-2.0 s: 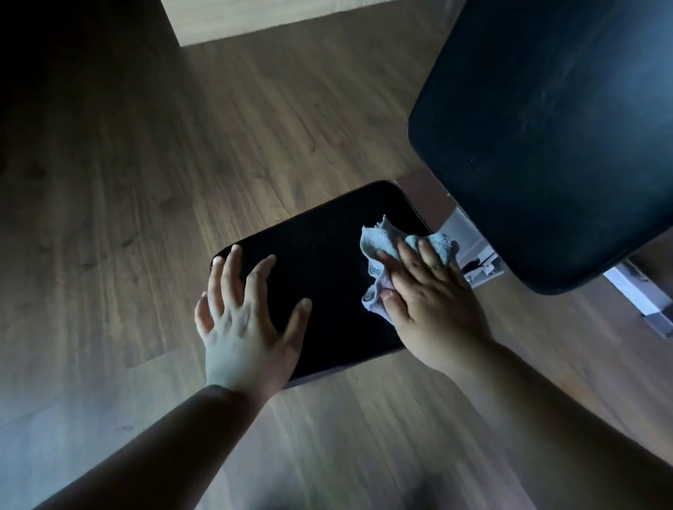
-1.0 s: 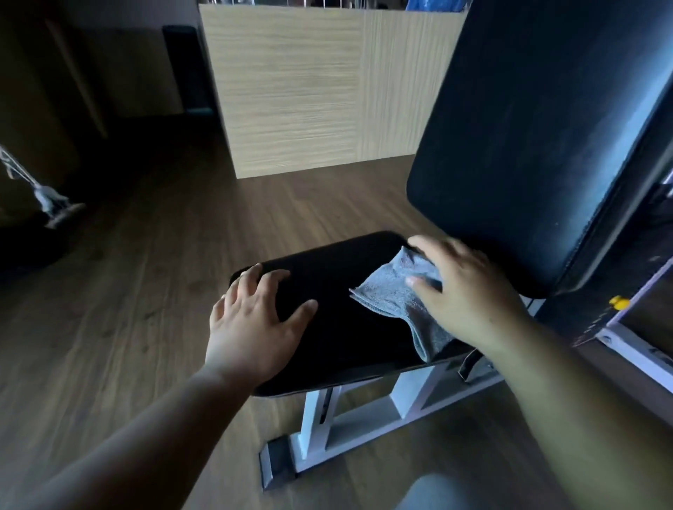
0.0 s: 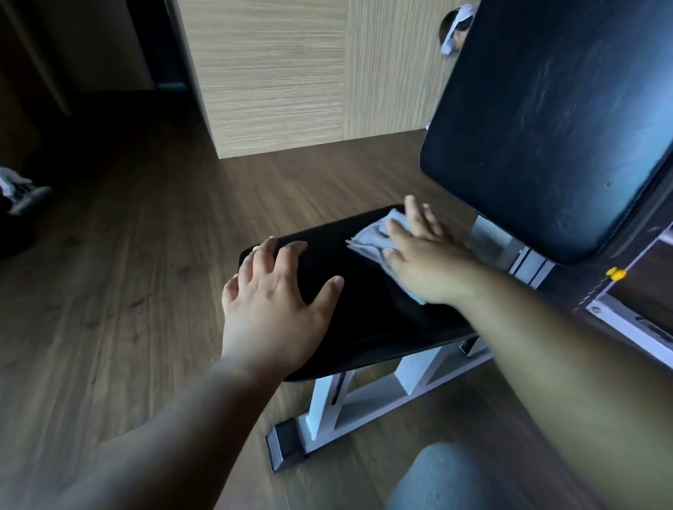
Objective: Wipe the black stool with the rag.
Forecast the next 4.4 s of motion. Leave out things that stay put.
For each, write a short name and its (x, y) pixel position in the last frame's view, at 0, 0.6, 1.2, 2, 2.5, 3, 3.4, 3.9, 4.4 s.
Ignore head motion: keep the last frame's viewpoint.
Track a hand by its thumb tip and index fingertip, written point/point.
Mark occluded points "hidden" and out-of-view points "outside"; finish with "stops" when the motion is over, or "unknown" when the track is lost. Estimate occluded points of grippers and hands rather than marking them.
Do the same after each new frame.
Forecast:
grey rag: (381, 247) (373, 227) (356, 254) (354, 225) (310, 238) (339, 265) (338, 281) (329, 280) (295, 262)
left hand: (338, 273)/(303, 239) (328, 305)/(270, 255) (319, 339)/(248, 258) (319, 336)/(249, 257) (317, 335)/(251, 259) (331, 258)/(289, 221) (377, 268)/(352, 234) (357, 269)/(349, 230) (304, 236)/(284, 236)
right hand: (389, 244)/(385, 218) (370, 228)/(370, 215) (365, 259)/(359, 235) (361, 224)/(352, 208) (316, 237)/(310, 217) (399, 265)/(383, 243) (424, 262)/(403, 247) (421, 265)/(406, 256) (419, 265)/(404, 255)

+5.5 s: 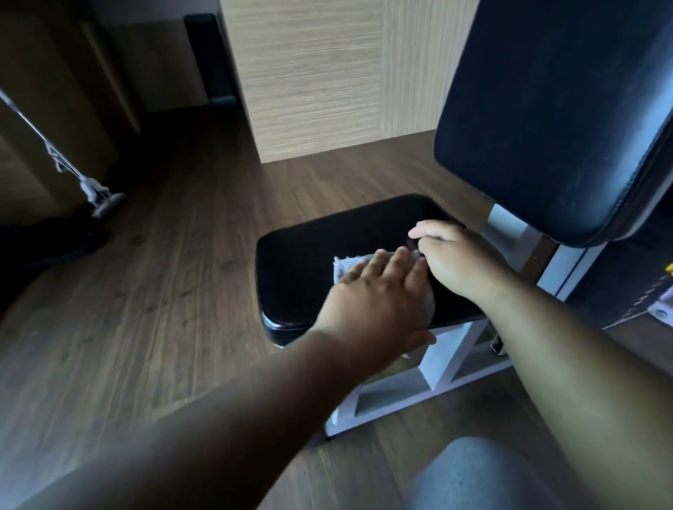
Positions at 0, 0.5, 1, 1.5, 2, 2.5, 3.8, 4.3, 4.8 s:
grey rag: (368, 279) (344, 286) (384, 281) (417, 274) (427, 254) (391, 243) (299, 237) (275, 246) (291, 268)
left hand: (434, 335)/(422, 248) (411, 331)/(379, 247) (354, 280)/(327, 236) (357, 288)/(330, 232) (357, 287)/(329, 232) (356, 287)/(326, 229) (291, 297)/(254, 236) (282, 307)/(251, 254) (261, 290)/(253, 269)
right hand: (424, 237)/(403, 230) (411, 246)/(399, 233) (363, 276)/(361, 240) (411, 274)/(398, 237) (420, 248)/(414, 221) (387, 242)/(373, 218) (296, 242)/(293, 224) (277, 258)/(268, 244) (300, 288)/(276, 264)

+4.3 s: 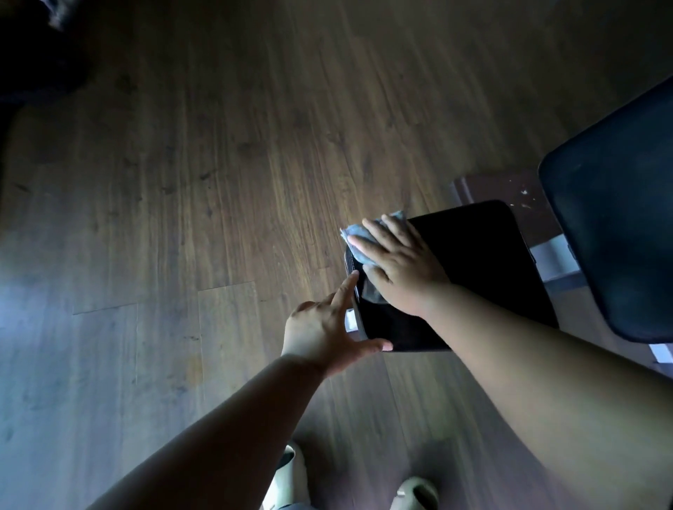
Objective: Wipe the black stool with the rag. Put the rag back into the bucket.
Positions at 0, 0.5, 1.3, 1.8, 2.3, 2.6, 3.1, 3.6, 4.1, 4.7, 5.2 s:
grey rag: (366, 248) (382, 279) (489, 293) (411, 311) (510, 281) (414, 244) (381, 241) (379, 302) (529, 430) hidden hidden
left hand: (389, 341)/(352, 266) (373, 323)/(350, 276) (394, 274)/(372, 224) (386, 264)/(370, 230) (394, 266)/(372, 229) (387, 274)/(367, 228) (370, 310)/(351, 258) (354, 342)/(351, 288) (418, 436)/(421, 378) unknown
right hand: (370, 266)/(356, 239) (391, 304)/(369, 272) (481, 316)/(477, 281) (410, 334)/(402, 296) (507, 288)/(509, 258) (411, 262)/(400, 231) (376, 257)/(364, 228) (380, 337)/(364, 307) (546, 426)/(533, 384) unknown

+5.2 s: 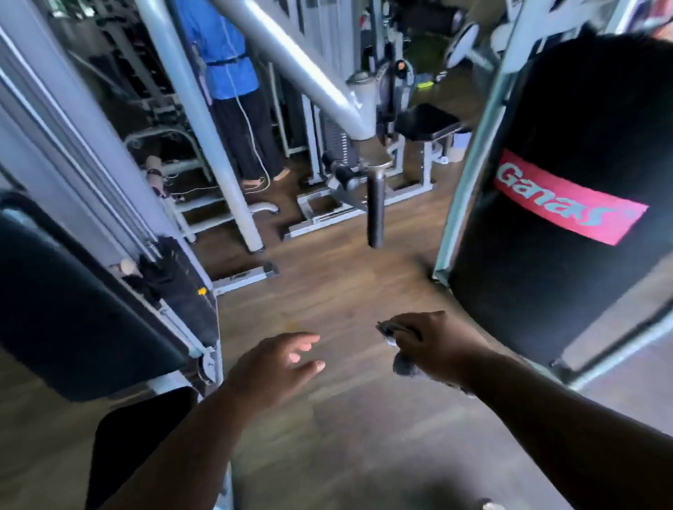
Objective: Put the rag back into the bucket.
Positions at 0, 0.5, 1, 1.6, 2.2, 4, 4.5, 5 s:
grey rag: (400, 347) outside hidden outside outside outside outside outside
left hand: (325, 363)/(321, 336) outside outside outside outside unknown
right hand: (402, 336)/(393, 343) outside unknown

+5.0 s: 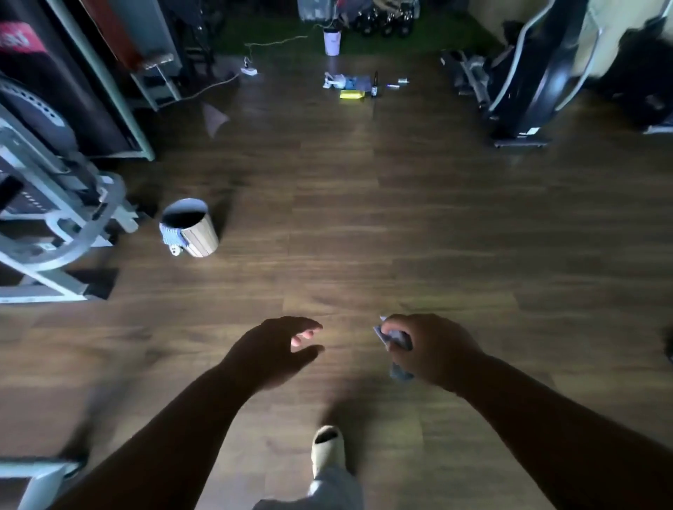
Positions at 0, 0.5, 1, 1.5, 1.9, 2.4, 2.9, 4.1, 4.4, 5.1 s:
grey rag: (396, 347) (387, 180) (337, 109) (254, 81) (212, 75) (178, 75) (137, 73) (106, 44) (118, 39) (110, 52)
left hand: (322, 349)/(322, 325) (336, 172)/(336, 160) (307, 115)/(300, 106) (229, 83)/(222, 86) (191, 74)/(184, 82) (170, 85)/(160, 85) (124, 81)/(125, 79) (90, 46)/(88, 46) (109, 42)/(101, 46) (90, 48)/(95, 52)
right hand: (386, 342)/(384, 327) (382, 176)/(380, 174) (334, 105)/(327, 106) (250, 77)/(246, 80) (208, 73)/(202, 76) (177, 74)/(166, 78) (130, 64)/(123, 68) (90, 32)/(96, 33) (94, 27)/(96, 31) (95, 43)/(96, 39)

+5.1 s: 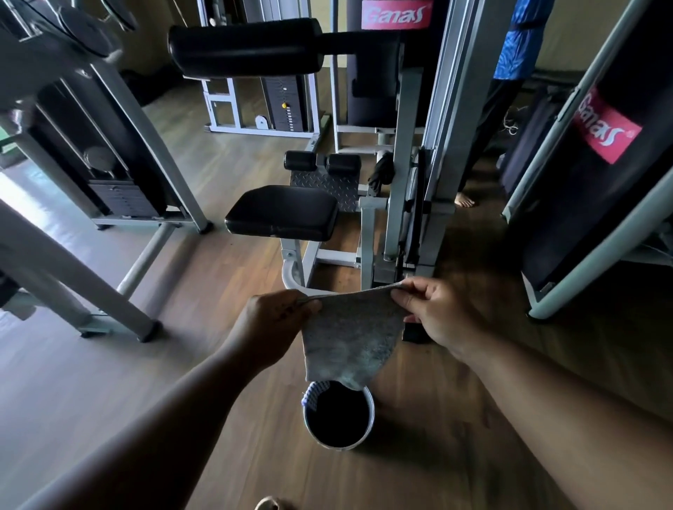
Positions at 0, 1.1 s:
grey rag: (351, 334) (338, 444)
left hand: (315, 304)/(313, 314) (319, 463)/(318, 461)
right hand: (391, 293)/(388, 296) (360, 463)/(360, 465)

